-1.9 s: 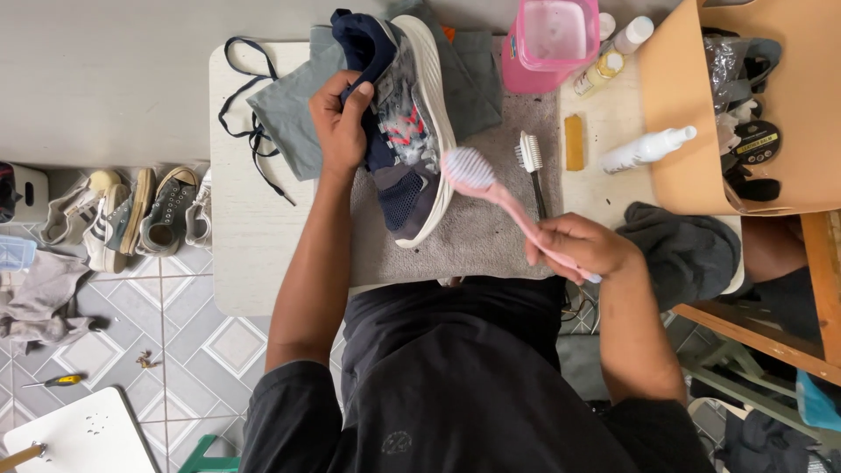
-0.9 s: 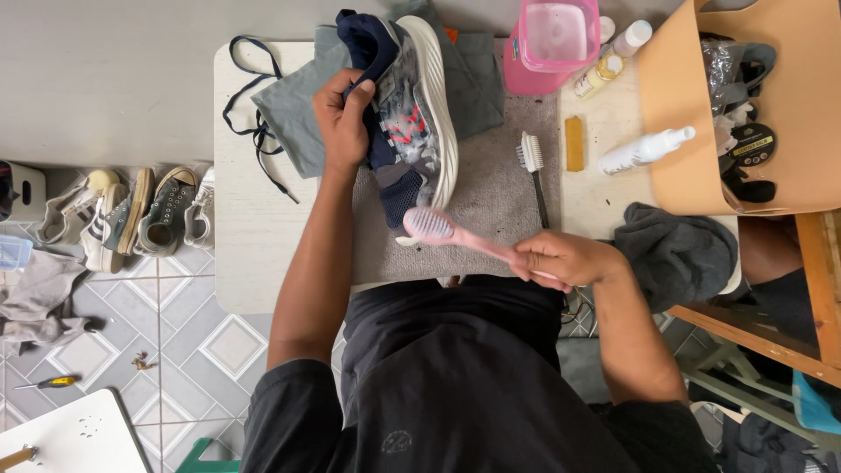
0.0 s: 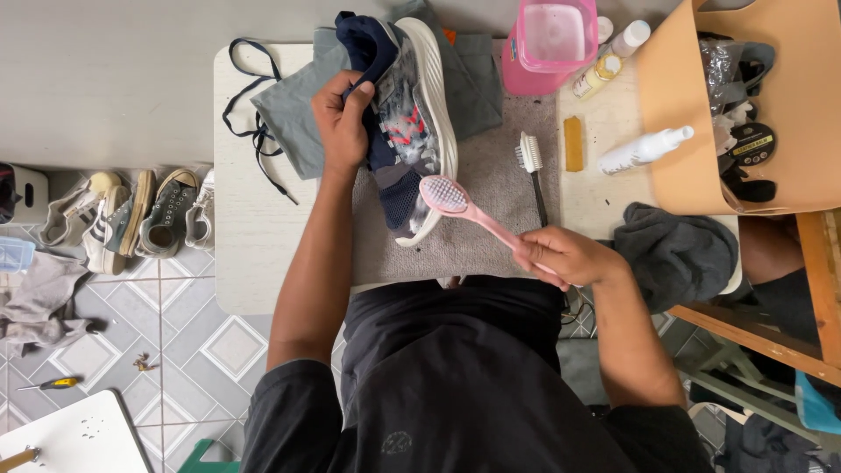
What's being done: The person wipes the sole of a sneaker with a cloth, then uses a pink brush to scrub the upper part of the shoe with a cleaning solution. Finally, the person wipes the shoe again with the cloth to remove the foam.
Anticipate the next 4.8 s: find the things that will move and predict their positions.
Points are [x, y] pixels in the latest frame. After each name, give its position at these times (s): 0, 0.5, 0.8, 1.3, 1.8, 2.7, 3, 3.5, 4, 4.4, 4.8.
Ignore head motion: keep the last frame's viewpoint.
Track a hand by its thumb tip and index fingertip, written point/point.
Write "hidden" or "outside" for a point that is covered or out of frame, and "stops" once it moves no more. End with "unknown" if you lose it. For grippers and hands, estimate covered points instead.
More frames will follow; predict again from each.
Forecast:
pink long-handled brush: [497, 229] [493, 232] [498, 225] [496, 225] [494, 241] [504, 211] [497, 221] [504, 209] [496, 225] [483, 259] [480, 265]
right hand: [515, 255]/[530, 278] [514, 257]/[529, 280] [519, 249]/[533, 271] [518, 244]/[533, 269] [517, 252]/[533, 275] [518, 252]/[530, 278] [517, 249]/[530, 276] [519, 245]/[530, 274] [516, 250]/[529, 277] [505, 282]/[522, 306] [501, 287]/[517, 312]

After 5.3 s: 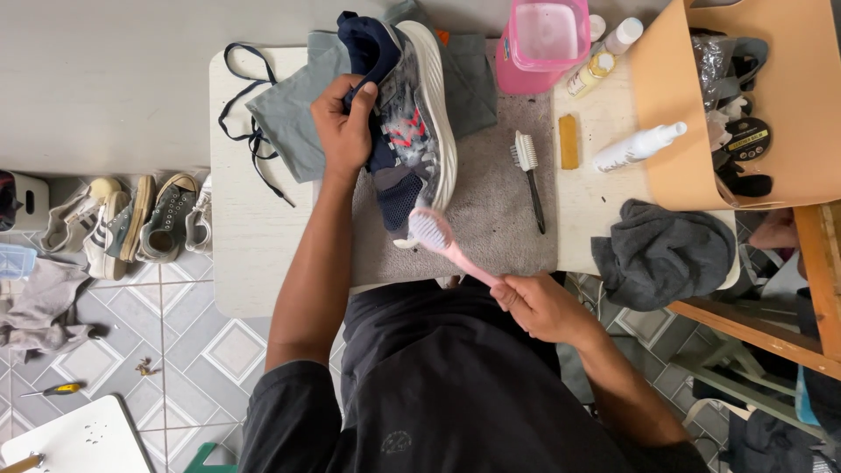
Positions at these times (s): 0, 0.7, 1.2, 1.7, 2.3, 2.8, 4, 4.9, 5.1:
navy and grey sneaker with white sole: [405, 130] [404, 131] [405, 132] [399, 134] [397, 136] [405, 156] [407, 162] stops
pink long-handled brush: [473, 269] [464, 284] [467, 287] [498, 237] [493, 242] [561, 93] [484, 230] [477, 233] [474, 234]
left hand: [367, 85]/[370, 103] [368, 85]/[371, 103] [368, 84]/[371, 102] [362, 88]/[366, 106] [358, 91]/[362, 108] [378, 108]/[375, 117] [393, 128]/[390, 129] [400, 128]/[395, 133] [400, 127]/[395, 133]
right hand: [496, 288]/[506, 312] [489, 297]/[501, 315] [495, 296]/[508, 318] [511, 276]/[524, 303] [513, 269]/[525, 293] [564, 125]/[543, 138] [507, 254]/[516, 284] [499, 264]/[512, 289] [498, 262]/[512, 288]

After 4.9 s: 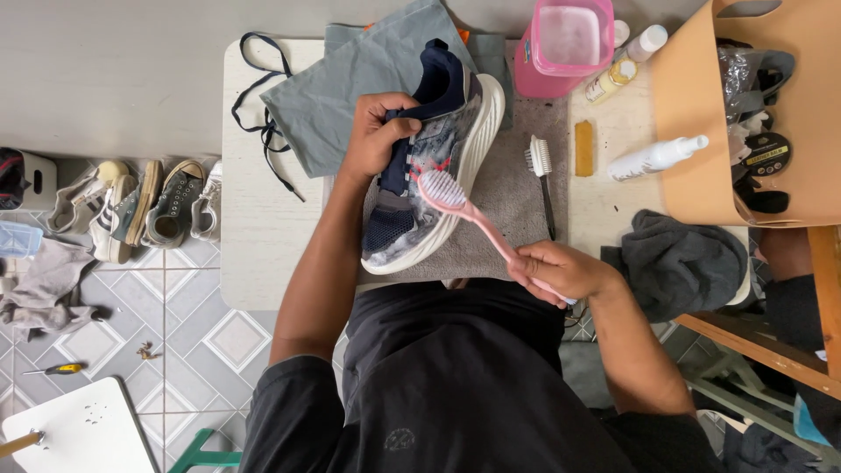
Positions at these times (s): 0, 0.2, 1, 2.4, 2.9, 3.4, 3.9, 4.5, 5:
pink long-handled brush: [493, 234] [489, 235] [514, 217] [511, 203] [513, 207] [512, 208] [509, 207] [510, 198] [515, 181]
right hand: [514, 266]/[525, 292] [513, 265]/[525, 292] [531, 250]/[539, 282] [527, 239]/[537, 274] [533, 235]/[542, 270] [530, 234]/[539, 269] [529, 229]/[535, 265] [527, 228]/[536, 264] [526, 222]/[531, 259]

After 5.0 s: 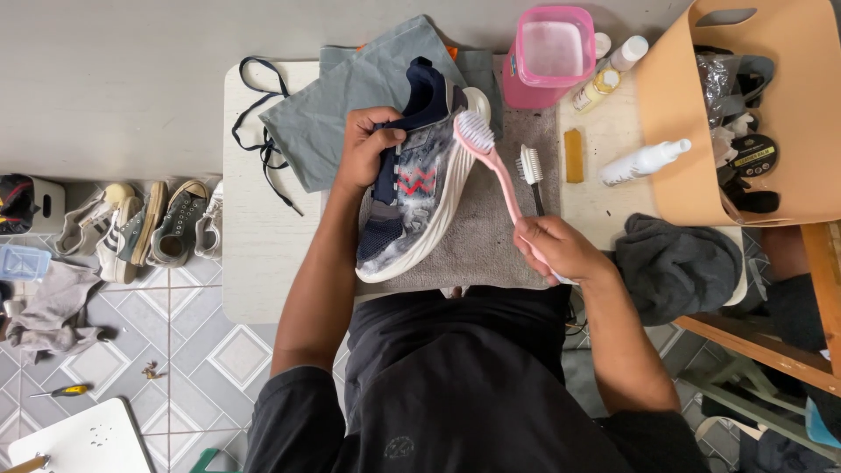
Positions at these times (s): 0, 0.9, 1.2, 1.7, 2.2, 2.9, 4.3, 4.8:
navy and grey sneaker with white sole: [419, 171] [431, 193] [432, 194] [432, 192] [431, 191] [431, 192] [427, 184] [426, 184]
pink long-handled brush: [507, 188] [487, 216] [488, 210] [513, 211] [517, 235] [522, 236] [585, 106] [575, 116]
left hand: [405, 134]/[396, 143] [420, 145]/[425, 150] [419, 143]/[425, 149] [418, 145]/[423, 149] [418, 145]/[422, 150] [417, 144]/[421, 152] [408, 138]/[407, 145] [409, 138]/[408, 145]
right hand: [520, 228]/[527, 264] [510, 234]/[519, 270] [505, 239]/[516, 274] [525, 249]/[537, 286] [534, 264]/[546, 299] [539, 270]/[549, 303] [587, 145]/[566, 171] [580, 154]/[556, 169]

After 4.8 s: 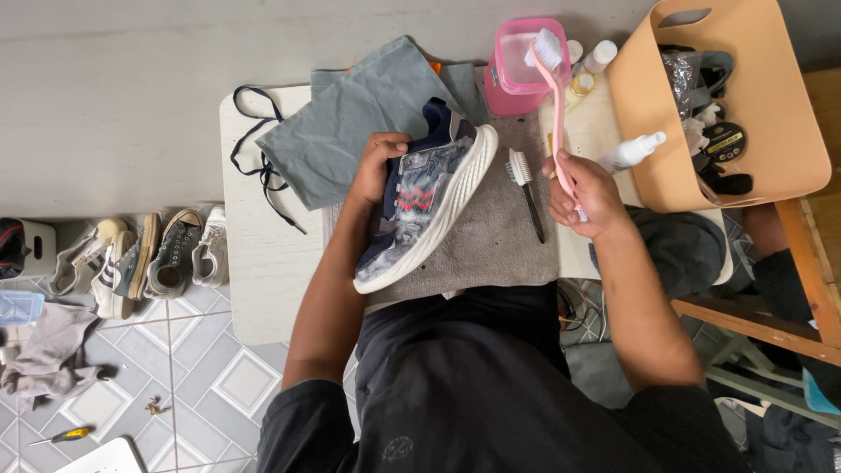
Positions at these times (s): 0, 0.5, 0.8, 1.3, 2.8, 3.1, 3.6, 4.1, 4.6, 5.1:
pink long-handled brush: [559, 118] [563, 138] [538, 206] [519, 230] [508, 246] [497, 269] [493, 273] [477, 291] [451, 312] [472, 295]
right hand: [567, 153]/[546, 169] [567, 172]/[549, 193] [560, 222]/[557, 257] [531, 265]/[544, 302] [521, 285]/[535, 329] [518, 291]/[526, 331] [514, 290]/[528, 334] [502, 304]/[510, 343] [485, 314]/[497, 353] [497, 305]/[511, 344]

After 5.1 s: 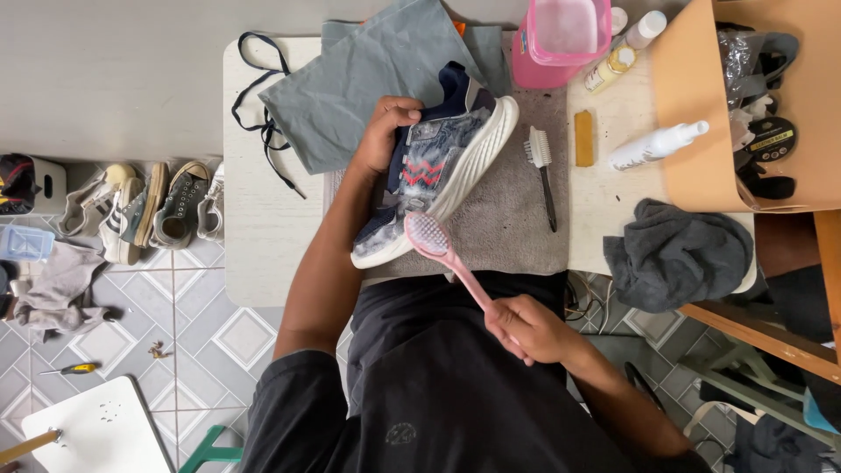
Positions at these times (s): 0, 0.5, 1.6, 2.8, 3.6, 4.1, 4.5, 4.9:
pink long-handled brush: [469, 281] [501, 244] [522, 226] [524, 207] [529, 200] stops
left hand: [417, 117]/[411, 127] [413, 119]/[407, 127] [410, 119]/[406, 129] [413, 118]/[390, 125] stops
right hand: [494, 295]/[503, 336] [518, 276]/[527, 314] [538, 248]/[543, 287] [543, 240]/[536, 264] [545, 232]/[550, 262] stops

